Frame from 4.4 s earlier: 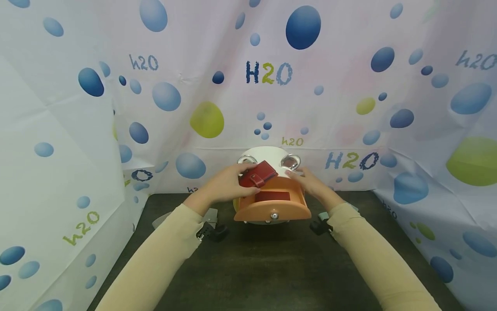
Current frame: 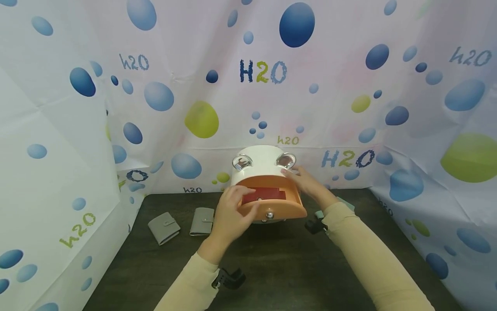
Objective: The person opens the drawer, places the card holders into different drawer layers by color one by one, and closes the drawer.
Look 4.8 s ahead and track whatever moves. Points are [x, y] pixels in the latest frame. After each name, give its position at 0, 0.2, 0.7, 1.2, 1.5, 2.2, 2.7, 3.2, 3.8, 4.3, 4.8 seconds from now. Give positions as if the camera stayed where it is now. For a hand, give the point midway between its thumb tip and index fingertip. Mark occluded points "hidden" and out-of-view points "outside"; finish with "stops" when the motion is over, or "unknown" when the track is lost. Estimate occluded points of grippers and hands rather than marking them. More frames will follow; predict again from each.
orange drawer: [269, 206] [269, 206] [269, 206] [269, 206] [269, 206] [268, 207] [268, 205] [267, 200] [266, 194] [266, 190] [265, 187]
left hand: [256, 199] [256, 201] [262, 209] [266, 217] [266, 220] [266, 223] [266, 220] [265, 213] [264, 205] [263, 200] [263, 195]

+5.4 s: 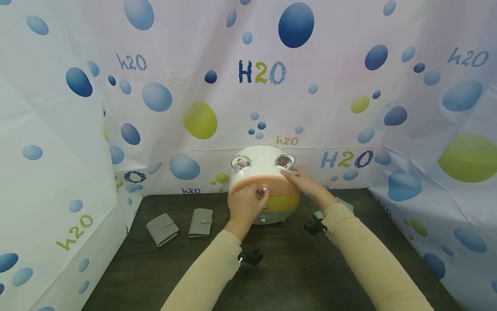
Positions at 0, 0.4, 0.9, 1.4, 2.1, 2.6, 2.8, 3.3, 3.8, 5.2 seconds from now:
left hand: [262, 195] [262, 195] [263, 195] [263, 195] [261, 203] [262, 210] [262, 211] [263, 210] [263, 209] [263, 220]

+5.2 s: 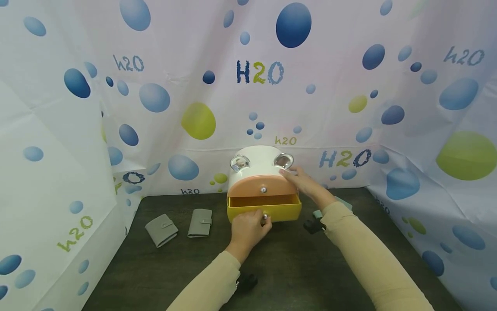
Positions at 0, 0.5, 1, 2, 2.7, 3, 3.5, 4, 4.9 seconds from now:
left hand: [262, 220] [263, 226] [263, 231] [264, 235] [264, 235] [264, 236] [250, 245] [231, 247] [209, 221]

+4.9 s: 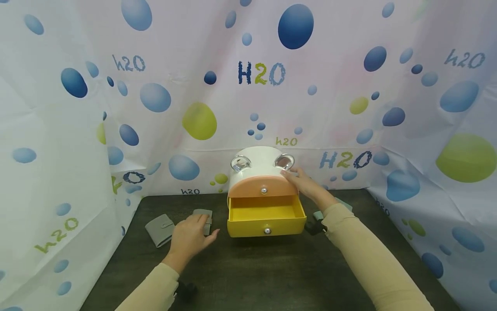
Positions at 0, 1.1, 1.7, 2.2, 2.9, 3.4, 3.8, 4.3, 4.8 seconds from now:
gray card holder: [202, 219] [202, 219] [202, 219] [203, 221] [202, 222] [203, 220] [206, 214] [209, 212] [214, 210]
left hand: [211, 225] [208, 219] [207, 221] [206, 221] [204, 224] [204, 220] [206, 215] [209, 213] [214, 212]

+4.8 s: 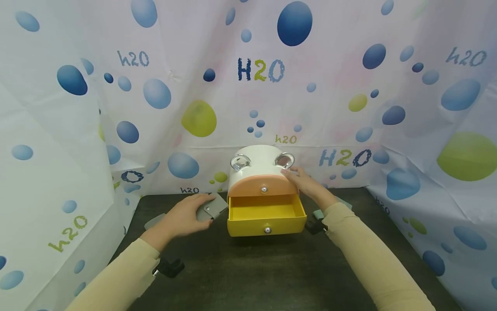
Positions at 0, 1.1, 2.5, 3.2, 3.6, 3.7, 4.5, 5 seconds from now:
gray card holder: [213, 206] [230, 204] [248, 209] [256, 211] stops
left hand: [213, 209] [230, 205] [251, 209] [245, 210] [242, 210] [241, 211] [228, 209] [217, 208]

